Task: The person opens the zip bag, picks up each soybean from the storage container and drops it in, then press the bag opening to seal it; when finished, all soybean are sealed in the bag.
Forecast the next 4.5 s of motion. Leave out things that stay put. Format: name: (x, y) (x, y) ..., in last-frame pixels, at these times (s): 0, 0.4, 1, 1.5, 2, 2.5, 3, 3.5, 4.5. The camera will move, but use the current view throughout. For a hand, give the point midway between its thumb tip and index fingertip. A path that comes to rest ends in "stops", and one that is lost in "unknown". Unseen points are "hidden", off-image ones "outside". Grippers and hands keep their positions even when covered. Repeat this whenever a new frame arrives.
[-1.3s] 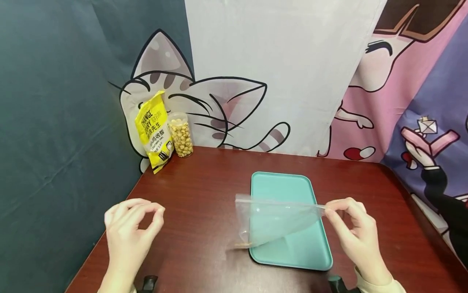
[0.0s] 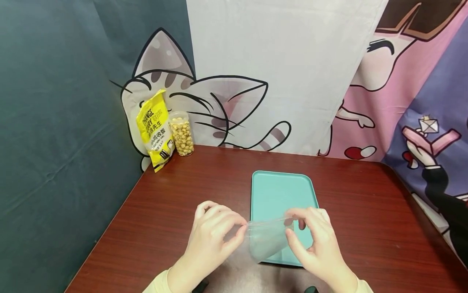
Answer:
clear zip bag with soybeans: (262, 243) (260, 254) (258, 261) (257, 261) (255, 261) (254, 260) (254, 258) (253, 252) (252, 233)
left hand: (245, 227) (252, 238) (252, 244) (241, 244) (227, 243) (222, 241) (219, 239) (212, 236) (215, 212)
right hand: (286, 225) (269, 238) (269, 248) (276, 249) (276, 249) (278, 247) (278, 245) (279, 244) (291, 214)

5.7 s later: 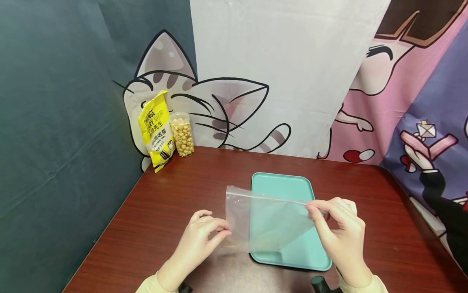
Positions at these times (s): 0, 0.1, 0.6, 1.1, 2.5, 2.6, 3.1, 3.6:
clear zip bag with soybeans: (265, 225) (266, 224) (262, 227) (239, 236) (220, 221) (220, 222) (222, 226) hidden
left hand: (230, 234) (226, 232) (224, 226) (205, 204) (190, 175) (192, 175) (199, 181) unknown
right hand: (309, 207) (311, 207) (304, 211) (284, 216) (254, 180) (253, 180) (251, 186) unknown

